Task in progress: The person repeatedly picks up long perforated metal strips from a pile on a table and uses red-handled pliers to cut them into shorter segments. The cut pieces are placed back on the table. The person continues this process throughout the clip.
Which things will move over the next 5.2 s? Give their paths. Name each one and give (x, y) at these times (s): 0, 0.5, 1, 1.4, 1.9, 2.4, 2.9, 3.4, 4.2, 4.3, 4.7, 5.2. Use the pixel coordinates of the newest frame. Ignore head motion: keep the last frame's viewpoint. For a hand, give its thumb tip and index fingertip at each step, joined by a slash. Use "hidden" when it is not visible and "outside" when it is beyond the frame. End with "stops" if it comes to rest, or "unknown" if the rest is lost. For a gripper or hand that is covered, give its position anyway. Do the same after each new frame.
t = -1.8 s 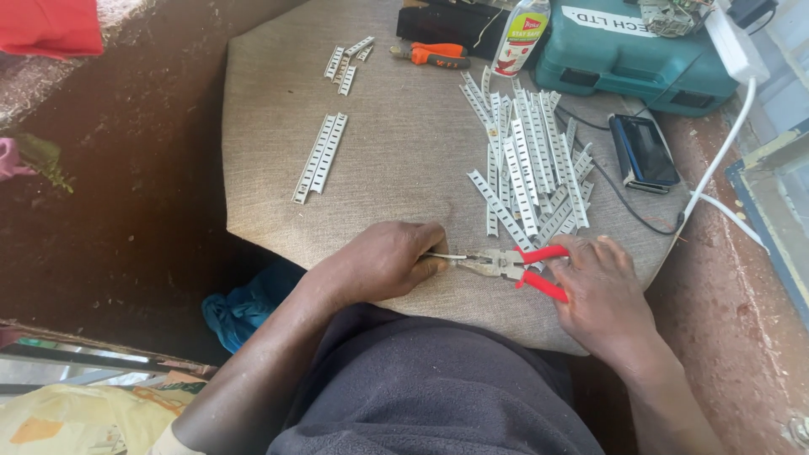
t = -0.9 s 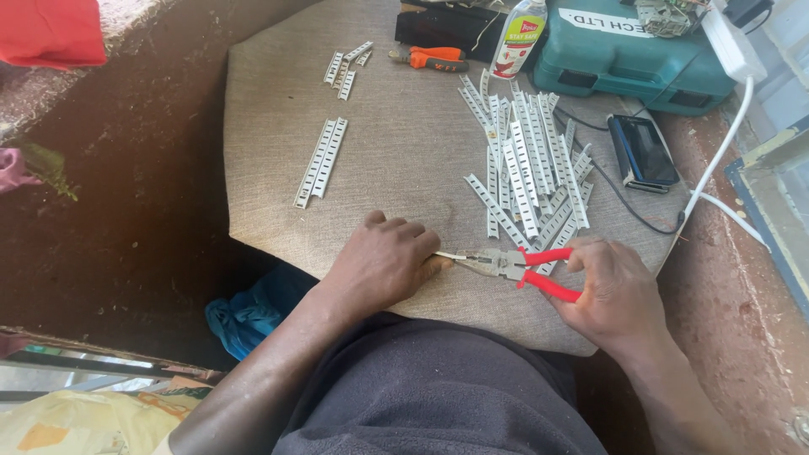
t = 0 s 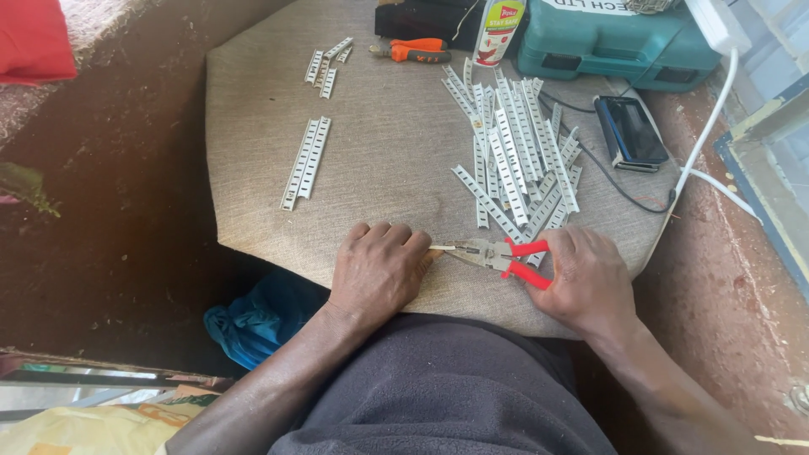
red-handled pliers: (507, 258) (506, 259) (509, 257) (517, 259) (509, 256) (556, 269) (539, 247) (545, 264) (504, 269) stops
short perforated metal strip: (432, 248) (431, 245) (432, 245) (435, 261) (430, 270) (446, 279) (387, 216) (399, 222) (403, 228) (404, 230) (405, 234) (407, 237)
left hand: (441, 253)/(419, 250) (440, 250)/(420, 247) (442, 255)/(422, 247) (442, 267)/(422, 267) (433, 276)/(408, 287) (457, 282)/(444, 278) (389, 208)/(397, 191) (398, 216)/(398, 201) (398, 226)/(394, 213) (401, 228)/(397, 216) (405, 233)/(401, 221) (406, 235)/(402, 223)
right hand: (508, 275)/(541, 248) (516, 268)/(543, 249) (540, 258)/(557, 215) (551, 245)/(575, 201) (550, 233)/(571, 190) (568, 241)/(611, 203) (529, 274)/(536, 266) (539, 290)/(544, 295) (521, 301)/(532, 284) (527, 300)/(542, 298) (518, 301)/(529, 292) (515, 301)/(508, 275)

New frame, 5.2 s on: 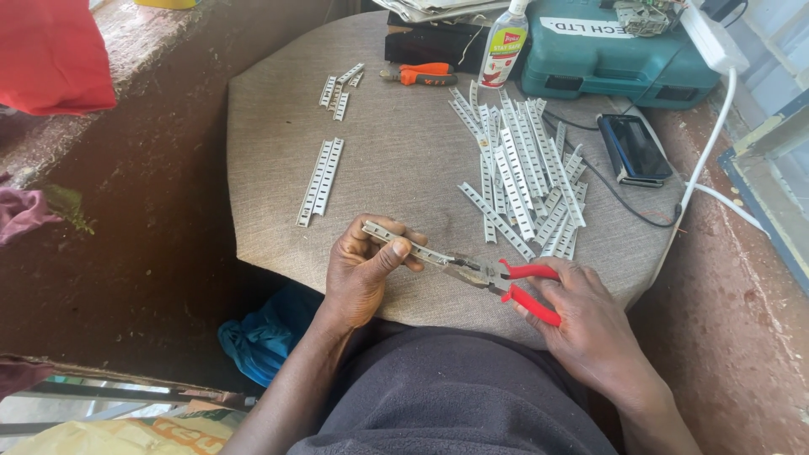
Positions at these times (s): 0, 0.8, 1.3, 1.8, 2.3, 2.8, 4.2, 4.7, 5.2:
red-handled pliers: (506, 282) (506, 282) (505, 281) (508, 278) (522, 274) (516, 274) (512, 272) (509, 270) (514, 277)
short perforated metal strip: (408, 246) (407, 246) (407, 250) (409, 249) (426, 244) (441, 259) (431, 254) (428, 251) (435, 257)
left hand: (407, 244)/(403, 234) (406, 246)/(403, 235) (407, 250)/(403, 240) (410, 249)/(405, 238) (433, 255)/(402, 189) (462, 284)/(427, 258) (460, 270)/(426, 254) (457, 268)/(424, 255) (435, 257)/(437, 243)
right hand: (515, 310)/(508, 284) (516, 310)/(514, 296) (519, 309)/(538, 286) (532, 307)/(538, 290) (532, 295)/(565, 238) (528, 285)/(552, 246) (534, 276)/(550, 256) (533, 280)/(550, 254) (560, 287)/(564, 242)

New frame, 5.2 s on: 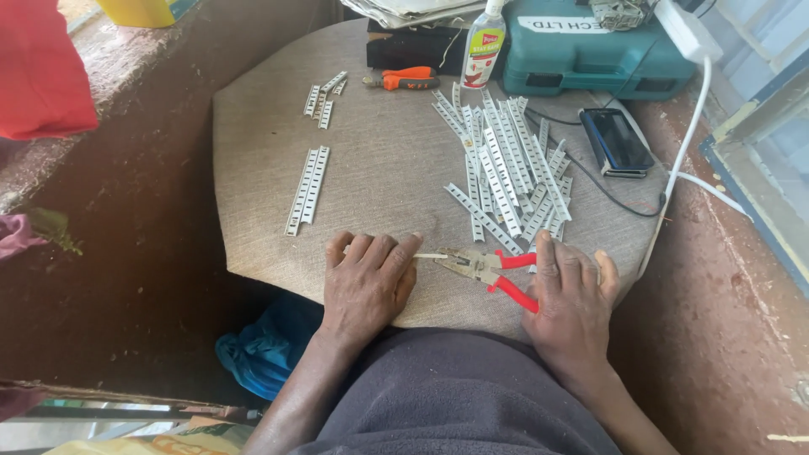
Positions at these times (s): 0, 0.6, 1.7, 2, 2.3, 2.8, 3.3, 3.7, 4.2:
red-handled pliers: (496, 270) (512, 256) (528, 272) (524, 281) (533, 280) (520, 278) (510, 276) (507, 286) (503, 307)
short perforated metal strip: (416, 255) (423, 273) (406, 252) (396, 255) (405, 259) (412, 265) (429, 268) (431, 275) (435, 295)
left hand: (415, 255)/(416, 241) (423, 270)/(425, 260) (412, 260)/(406, 236) (408, 257)/(397, 250) (415, 267)/(408, 251) (422, 270)/(422, 276) (431, 280)/(423, 275) (438, 285)/(428, 281) (448, 302)/(422, 300)
right hand: (542, 278)/(541, 233) (555, 226)/(567, 193) (531, 312)/(510, 294) (525, 311)/(513, 285) (545, 308)/(541, 280) (543, 299)/(534, 290) (533, 298)/(527, 284) (519, 294)/(521, 293) (498, 324)/(516, 271)

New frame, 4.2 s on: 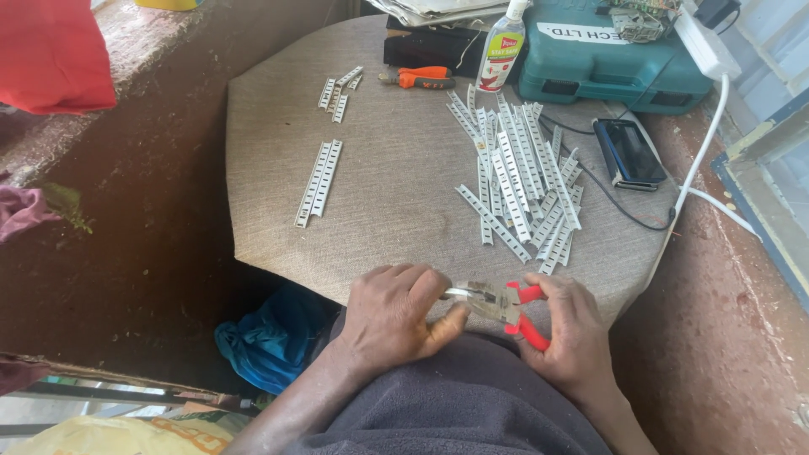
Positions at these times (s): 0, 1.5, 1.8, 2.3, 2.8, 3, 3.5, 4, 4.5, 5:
red-handled pliers: (514, 308) (518, 312) (515, 287) (566, 284) (566, 284) (576, 282) (575, 284) (548, 287) (518, 282) (509, 285)
short perforated metal strip: (449, 292) (457, 298) (442, 267) (403, 229) (399, 242) (405, 244) (405, 243) (428, 238) (430, 241) (437, 245)
left hand: (465, 299)/(438, 296) (464, 305)/(425, 295) (446, 268)/(418, 276) (412, 249)/(426, 218) (397, 226)/(420, 207) (405, 229)/(419, 209) (405, 237)/(416, 210) (422, 242)/(436, 223) (425, 250)/(443, 238) (433, 255)/(448, 240)
right hand: (509, 325)/(530, 274) (511, 333)/(520, 294) (511, 302)/(550, 246) (542, 277)/(558, 238) (538, 278)/(547, 241) (544, 278)/(554, 243) (545, 278)/(554, 244) (528, 292)/(531, 251) (513, 305)/(530, 266) (506, 305)/(512, 269)

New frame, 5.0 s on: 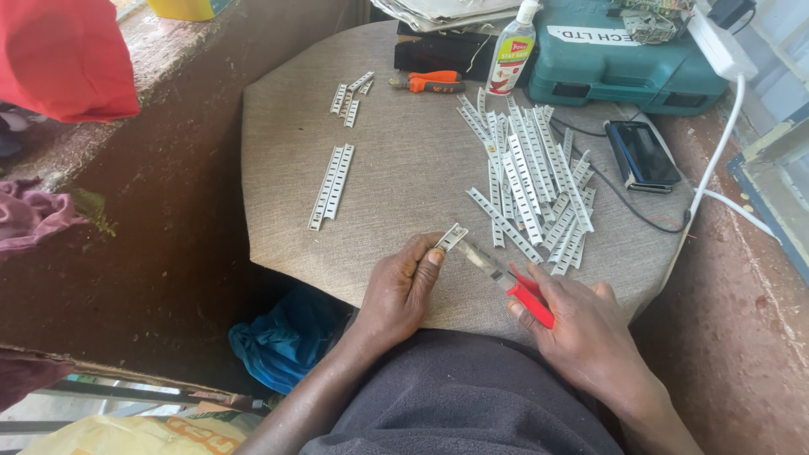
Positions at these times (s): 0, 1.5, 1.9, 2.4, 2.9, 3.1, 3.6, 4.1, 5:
red-handled pliers: (516, 284) (510, 279) (511, 280) (517, 280) (519, 275) (501, 294) (488, 299) (469, 267) (450, 267)
short perforated metal strip: (444, 244) (450, 249) (446, 256) (454, 257) (463, 253) (440, 282) (395, 223) (367, 200) (357, 193)
left hand: (440, 254)/(455, 239) (444, 265)/(454, 243) (467, 274)/(450, 271) (478, 268)/(445, 280) (481, 265)/(453, 277) (453, 290)/(439, 295) (396, 228)/(389, 235) (362, 205)/(362, 185) (370, 209)/(372, 201)
right hand: (513, 304)/(519, 268) (504, 306)/(509, 253) (505, 301)/(515, 274) (517, 298)/(518, 270) (520, 293)/(519, 268) (506, 298)/(514, 256) (496, 305)/(505, 260) (474, 294)/(499, 251) (537, 253)/(546, 233)

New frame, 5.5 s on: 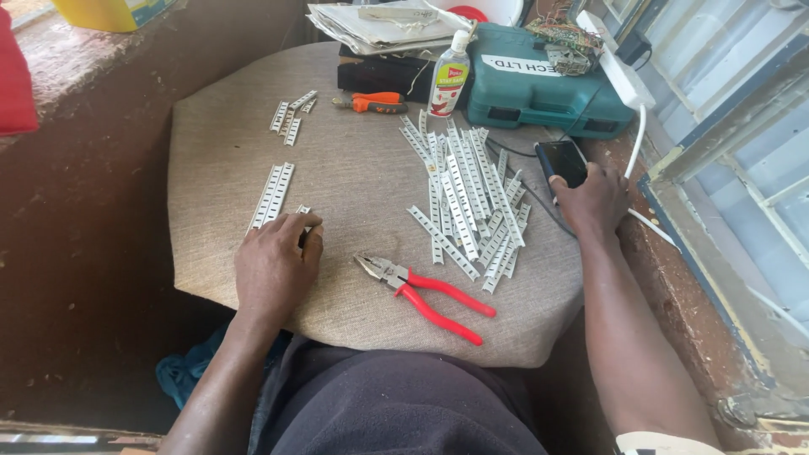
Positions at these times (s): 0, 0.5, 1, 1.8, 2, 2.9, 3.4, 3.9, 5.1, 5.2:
short perforated metal strip: (302, 212) (298, 211) (293, 214) (291, 214) (290, 218) (286, 218) stops
dark blue smartphone: (562, 164) (517, 155) (511, 158) stops
phone in black flip case: (572, 192) (566, 180) (561, 169) (553, 197) (552, 200) (555, 202) (556, 198) (556, 198) (567, 196) (565, 194)
left hand: (317, 228)/(318, 221) (313, 229)/(316, 223) (310, 232)/(311, 227) (308, 236)/(308, 228) stops
right hand: (556, 179)/(590, 166) (521, 158)/(537, 154) (554, 199)/(592, 169) (575, 188)/(579, 172) (549, 180)/(555, 159) (540, 181)/(537, 166) (536, 181)/(541, 167) (539, 174)/(540, 165) (566, 219)/(573, 205) (563, 219)/(572, 204)

